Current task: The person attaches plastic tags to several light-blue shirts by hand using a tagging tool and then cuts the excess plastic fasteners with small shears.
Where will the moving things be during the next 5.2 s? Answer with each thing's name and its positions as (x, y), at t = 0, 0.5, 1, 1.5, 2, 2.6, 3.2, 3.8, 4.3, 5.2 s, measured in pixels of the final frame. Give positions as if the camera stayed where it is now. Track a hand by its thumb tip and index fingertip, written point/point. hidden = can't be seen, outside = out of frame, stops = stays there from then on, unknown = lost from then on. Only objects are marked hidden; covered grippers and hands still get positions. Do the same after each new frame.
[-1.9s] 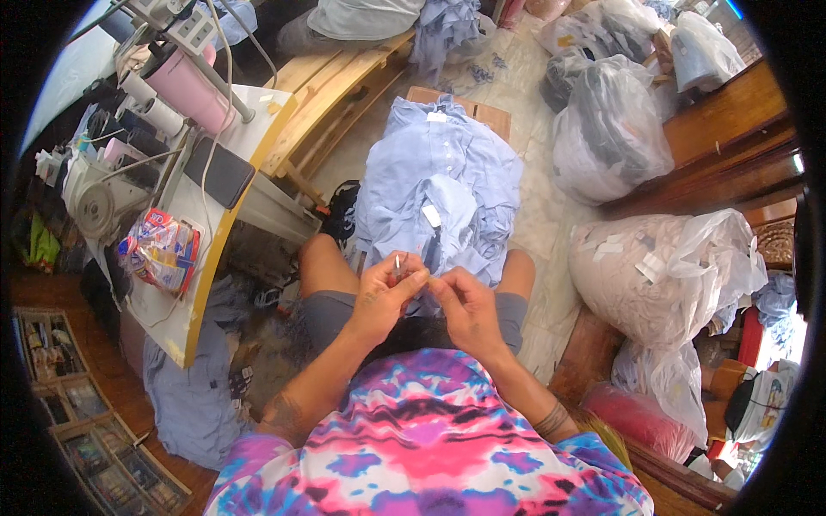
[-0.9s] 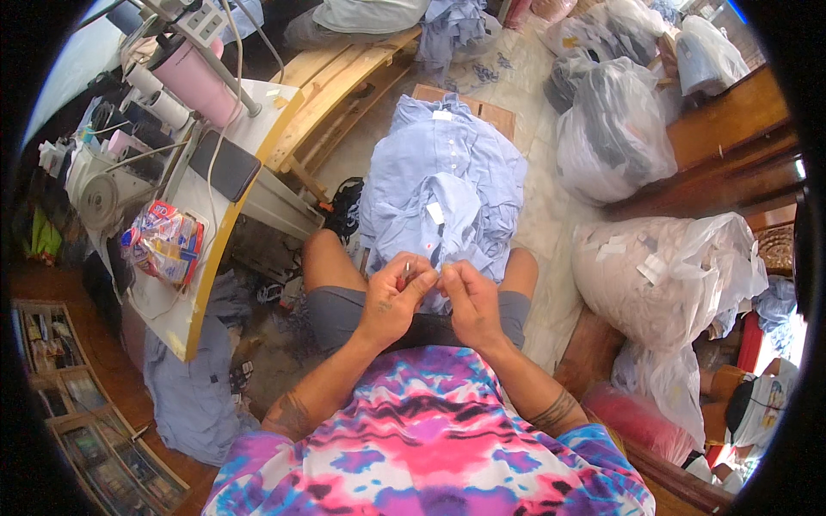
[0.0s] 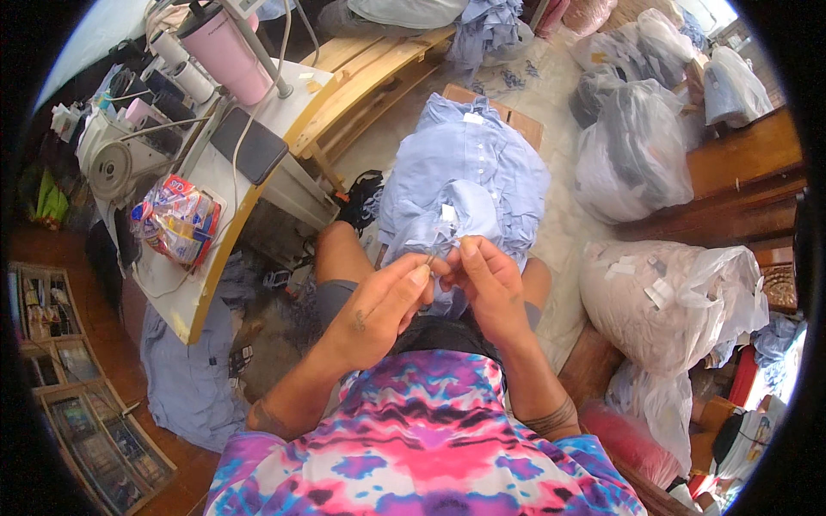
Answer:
red-handled thread snips: (427, 263) (430, 256) (424, 271) (419, 274) (397, 257) (408, 255) (398, 250) (419, 263) (430, 258) (415, 259)
left hand: (420, 269)/(444, 276) (419, 261)/(437, 282) (423, 279)/(435, 278) (412, 281)/(425, 291) (428, 261)/(427, 268) (437, 265)/(446, 271) (439, 263)/(441, 274) (461, 278)/(464, 293) (460, 274)/(462, 283) (443, 272)/(455, 267)
right hand: (473, 243)/(450, 260) (462, 245)/(444, 262) (447, 265)/(448, 262) (443, 270)/(444, 264) (468, 264)/(457, 274) (460, 274)/(450, 272) (495, 269)/(480, 274) (437, 298)/(466, 269) (491, 277)/(490, 279) (439, 311)/(449, 302)

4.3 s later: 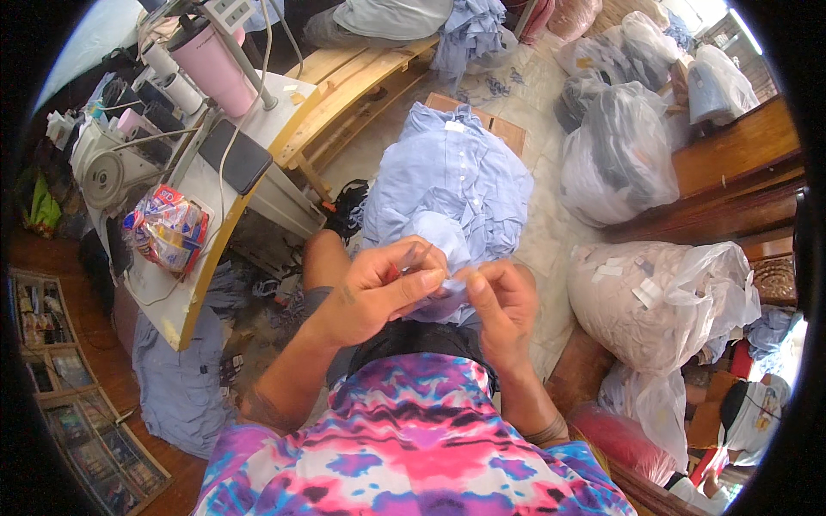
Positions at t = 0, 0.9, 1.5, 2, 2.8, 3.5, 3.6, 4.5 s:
red-handled thread snips: (407, 262) (393, 264) (382, 261) (384, 267) (365, 264) (372, 297) (371, 298) (251, 240)
light-blue shirt: (436, 239) (432, 238) (434, 237) (433, 237) (431, 239) (428, 254) stops
thin light-blue fabric strip: hidden hidden hidden hidden hidden (436, 313) (434, 318) (431, 256)
left hand: (436, 277)/(438, 286) (419, 275)/(433, 271) (409, 270)/(419, 268) (411, 274)/(418, 280) (399, 273)/(403, 280) (397, 304)/(404, 313) (394, 307)/(400, 318) (290, 242)/(296, 256)
right hand: (468, 279)/(467, 282) (418, 314)/(428, 305) (421, 308)/(434, 301) (408, 308)/(424, 295) (429, 305)/(436, 306) (456, 308)/(462, 326) (457, 311)/(461, 331) (605, 216)/(596, 239)

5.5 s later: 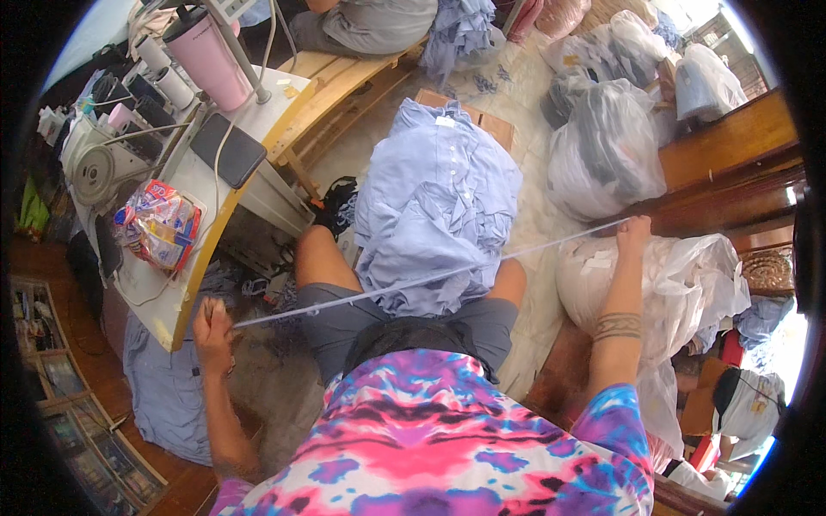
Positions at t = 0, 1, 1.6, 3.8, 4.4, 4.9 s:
red-handled thread snips: (208, 313) (362, 280) (352, 263) (281, 282) hidden hidden
light-blue shirt: (423, 252) (424, 256) (424, 250) (434, 244) (368, 64) (316, 74)
thin light-blue fabric strip: (432, 279) hidden hidden (302, 260) hidden hidden
left hand: (216, 303)/(221, 318) (387, 277)/(377, 280) (376, 261)/(370, 269) (298, 282)/(289, 282) (292, 336)/(289, 341) (298, 337)/(298, 338)
right hand: (639, 210)/(635, 217) (454, 253)/(460, 236) (454, 256)/(473, 247) (489, 215)/(485, 199) outside outside

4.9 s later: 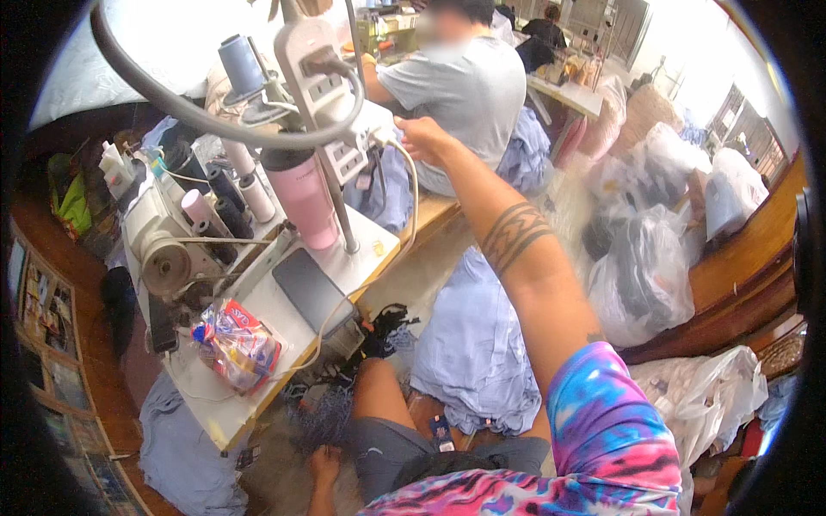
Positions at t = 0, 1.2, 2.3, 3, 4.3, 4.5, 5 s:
red-handled thread snips: hidden hidden (453, 407) (455, 434) (476, 470) stops
light-blue shirt: (471, 342) (577, 382) (508, 382) (501, 389) (487, 406) stops
left hand: (336, 450)/(336, 451) (529, 458)/(525, 452) (483, 413)/(482, 410) (479, 433)/(478, 425) (475, 477)/(489, 475) stops
right hand: (401, 121)/(405, 131) (636, 269)/(628, 256) (526, 394)/(521, 392) (494, 432)/(485, 435) (493, 461)/(493, 455) stops

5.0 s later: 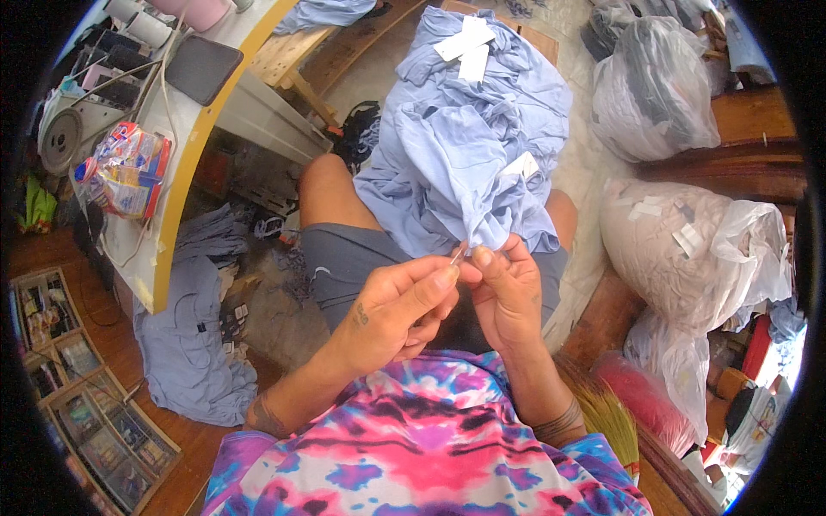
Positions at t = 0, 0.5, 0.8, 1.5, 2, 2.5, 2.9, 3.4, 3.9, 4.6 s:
red-handled thread snips: (456, 261) (453, 261) (450, 259) (441, 262) (437, 262) (414, 229) (421, 238) (421, 235) (413, 234) (448, 252)
left hand: (444, 267)/(474, 277) (440, 271)/(470, 280) (437, 266)/(466, 280) (433, 264)/(444, 287) (429, 261)/(437, 292) (443, 234)/(440, 245) (455, 241)/(457, 251) (453, 240)/(451, 254) (445, 242)/(446, 249) (440, 271)/(445, 238)
right hand: (483, 251)/(490, 246) (480, 252)/(487, 244) (474, 252)/(484, 246) (460, 258)/(471, 252) (461, 264)/(470, 252) (481, 241)/(481, 230) (476, 262)/(480, 251) (478, 260)/(483, 246) (487, 228)/(463, 238) (492, 221)/(473, 238)

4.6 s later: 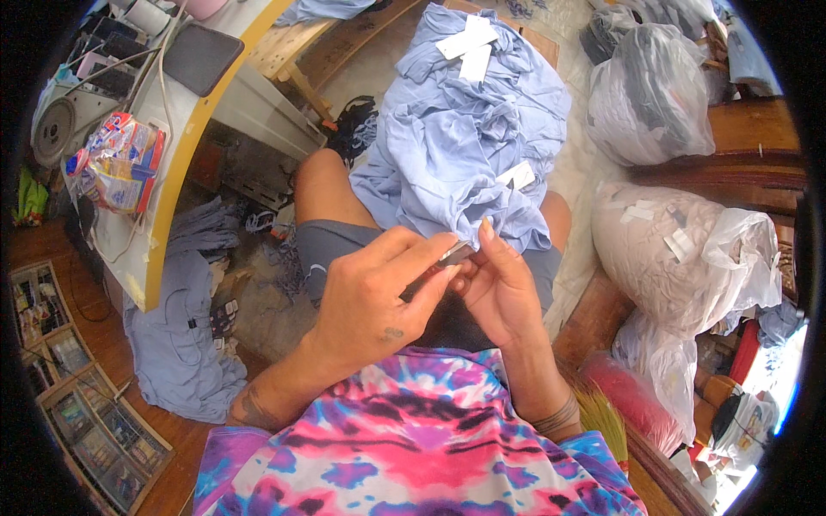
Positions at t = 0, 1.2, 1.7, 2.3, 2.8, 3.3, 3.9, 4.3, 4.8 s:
red-handled thread snips: (450, 254) (440, 254) (404, 243) (419, 229) (414, 237) (444, 248) (443, 243) (422, 241) (400, 239)
left hand: (442, 273)/(448, 240) (429, 266)/(437, 241) (435, 248)/(429, 236) (446, 235)/(444, 246) (440, 240)/(444, 247) (435, 263)/(441, 218) (427, 259)/(439, 231) (420, 262)/(426, 235) (411, 251)/(402, 232)
right hand: (493, 224)/(473, 240) (478, 228)/(466, 250) (477, 224)/(458, 242) (467, 244)/(463, 239) (482, 239)/(468, 235) (477, 238)/(468, 231) (466, 236)/(459, 233) (450, 241)/(455, 235) (449, 241)/(449, 236)

